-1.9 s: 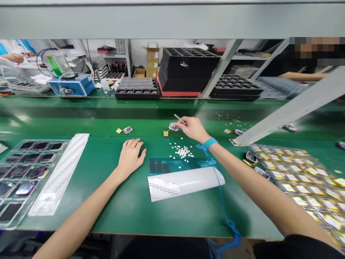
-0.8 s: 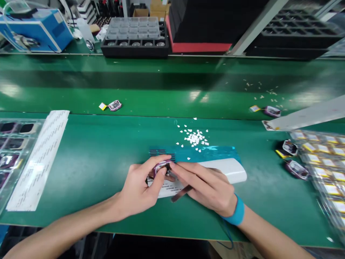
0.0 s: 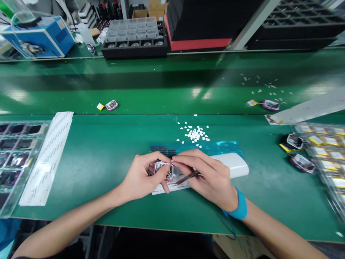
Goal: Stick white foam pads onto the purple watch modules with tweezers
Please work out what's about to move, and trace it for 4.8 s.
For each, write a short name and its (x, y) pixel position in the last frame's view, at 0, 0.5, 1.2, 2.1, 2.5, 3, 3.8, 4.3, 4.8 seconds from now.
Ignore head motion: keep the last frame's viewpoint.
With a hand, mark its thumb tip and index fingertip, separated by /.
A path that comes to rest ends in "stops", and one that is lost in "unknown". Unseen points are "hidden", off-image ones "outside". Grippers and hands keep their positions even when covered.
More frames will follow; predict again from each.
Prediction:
purple watch module with yellow battery: (164, 170) (164, 170) (164, 169) (173, 181) (173, 188) (176, 188) (175, 171) stops
metal tweezers: (189, 176) (186, 168) (178, 188) (218, 169) (219, 173) (214, 175) (219, 174) (216, 175) (216, 178)
left hand: (171, 167)/(172, 168) (171, 169)/(173, 164) (167, 169)/(165, 166) (177, 180)/(180, 181) (178, 189)/(181, 189) (178, 188)/(183, 189) (180, 186)/(185, 161) (178, 185)/(183, 160) (177, 186)/(182, 159)
right hand: (183, 162)/(172, 161) (195, 156)/(177, 145) (184, 172)/(169, 163) (210, 154)/(196, 173) (208, 168)/(200, 184) (203, 171)/(197, 186) (201, 166)/(184, 173) (199, 167)/(183, 169) (198, 169)/(183, 170)

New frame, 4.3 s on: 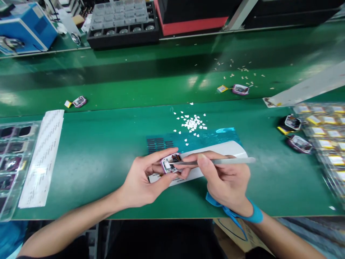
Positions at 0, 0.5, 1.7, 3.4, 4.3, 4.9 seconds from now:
purple watch module with yellow battery: (171, 163) (171, 163) (174, 154) (160, 140) (163, 142) (164, 141)
metal tweezers: (213, 162) (214, 165) (196, 150) (197, 178) (195, 186) (200, 185)
left hand: (176, 175)/(180, 150) (175, 176)/(179, 150) (163, 155)/(174, 154) (155, 143)/(149, 145) (161, 146)/(149, 155) (165, 145)/(155, 146)
right hand: (195, 155)/(179, 158) (196, 158)/(179, 160) (184, 146)/(172, 145) (183, 173)/(174, 165) (178, 176)/(169, 169) (181, 175)/(172, 167)

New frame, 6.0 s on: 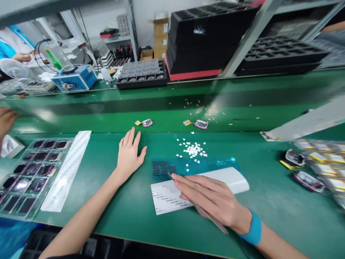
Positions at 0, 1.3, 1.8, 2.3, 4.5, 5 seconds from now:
purple watch module with yellow battery: (201, 124) (201, 124) (201, 124) (201, 124) (170, 125) (202, 85)
metal tweezers: (198, 205) (213, 172) (227, 203) (237, 217) hidden hidden
white foam pad backing sheet: (199, 191) (199, 191) (199, 191) (202, 202) (196, 197) (196, 197)
left hand: (145, 146)/(142, 135) (146, 152)/(157, 149) (165, 173)/(171, 161) (173, 186)/(180, 176) (175, 119)/(174, 119) (204, 81)/(189, 96)
right hand: (184, 191)/(174, 184) (212, 172)/(204, 170) (225, 216)/(212, 197) (234, 222)/(222, 199) unknown

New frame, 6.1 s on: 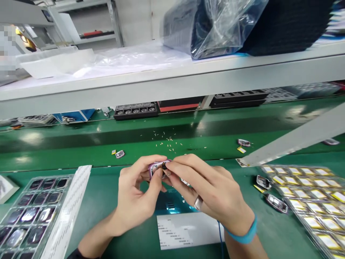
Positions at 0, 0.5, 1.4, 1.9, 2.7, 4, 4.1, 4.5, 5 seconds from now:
purple watch module with yellow battery: (158, 168) (158, 169) (159, 165) (159, 161) (159, 161) (160, 166) (157, 166) (160, 165) (166, 170)
metal tweezers: (198, 203) (205, 188) (197, 165) (196, 173) (195, 181) hidden hidden (197, 184) hidden
left hand: (162, 169)/(168, 160) (161, 168)/(168, 162) (164, 159)/(165, 157) (165, 156)/(163, 153) (162, 158)/(165, 154) (163, 163)/(166, 157) (161, 163)/(165, 155) (163, 166)/(166, 159) (170, 170)/(170, 167)
right hand: (172, 170)/(168, 166) (173, 166)/(167, 167) (185, 147)/(171, 143) (182, 154)/(169, 149) (188, 154)/(173, 158) (171, 157)/(166, 162) (174, 160)/(166, 160) (179, 156)/(167, 159) (176, 165)/(166, 166)

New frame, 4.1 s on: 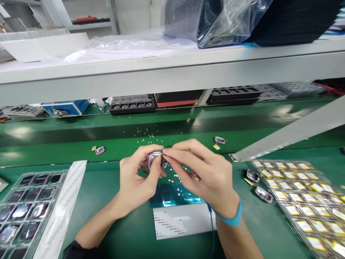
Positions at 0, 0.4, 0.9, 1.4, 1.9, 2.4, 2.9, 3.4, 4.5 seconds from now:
purple watch module with yellow battery: (156, 160) (159, 159) (165, 164) (164, 169) (158, 162) (157, 165) (159, 170) (154, 198) (164, 229)
metal tweezers: hidden (195, 178) hidden hidden hidden hidden hidden hidden (218, 245)
left hand: (160, 158)/(164, 150) (161, 160)/(165, 153) (169, 164)/(169, 161) (167, 169)/(166, 165) (162, 162)/(165, 158) (163, 162)/(163, 161) (165, 168)/(166, 168) (165, 198)/(167, 195) (167, 227)/(170, 224)
right hand: (173, 154)/(164, 154) (177, 150)/(166, 154) (175, 159)/(165, 161) (166, 163)/(158, 160) (177, 156)/(165, 159) (176, 159)/(161, 160) (165, 159)/(165, 163) unknown

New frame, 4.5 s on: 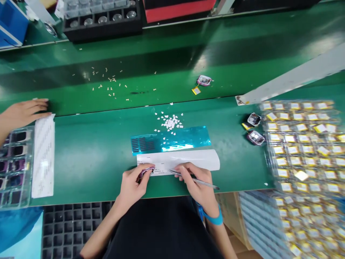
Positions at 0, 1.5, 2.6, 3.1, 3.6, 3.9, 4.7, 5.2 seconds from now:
purple watch module with yellow battery: (146, 171) (151, 177) (149, 177) (147, 177) (145, 171) (146, 161) (148, 150) (149, 150)
metal tweezers: (195, 180) (186, 179) (180, 179) (178, 181) (191, 180) (176, 150) (171, 141) (171, 141)
left hand: (149, 169)/(153, 167) (157, 184)/(157, 170) (157, 187)/(156, 168) (148, 180)/(153, 168) (143, 170)/(149, 163) (143, 160)/(147, 161) (144, 151)/(150, 151) (144, 151)/(149, 151)
right hand: (179, 165)/(175, 171) (166, 163)/(158, 180) (160, 163)/(151, 177) (157, 165)/(150, 180) (169, 163)/(159, 173) (157, 148)/(158, 151) (153, 146)/(153, 144) (154, 143)/(154, 145)

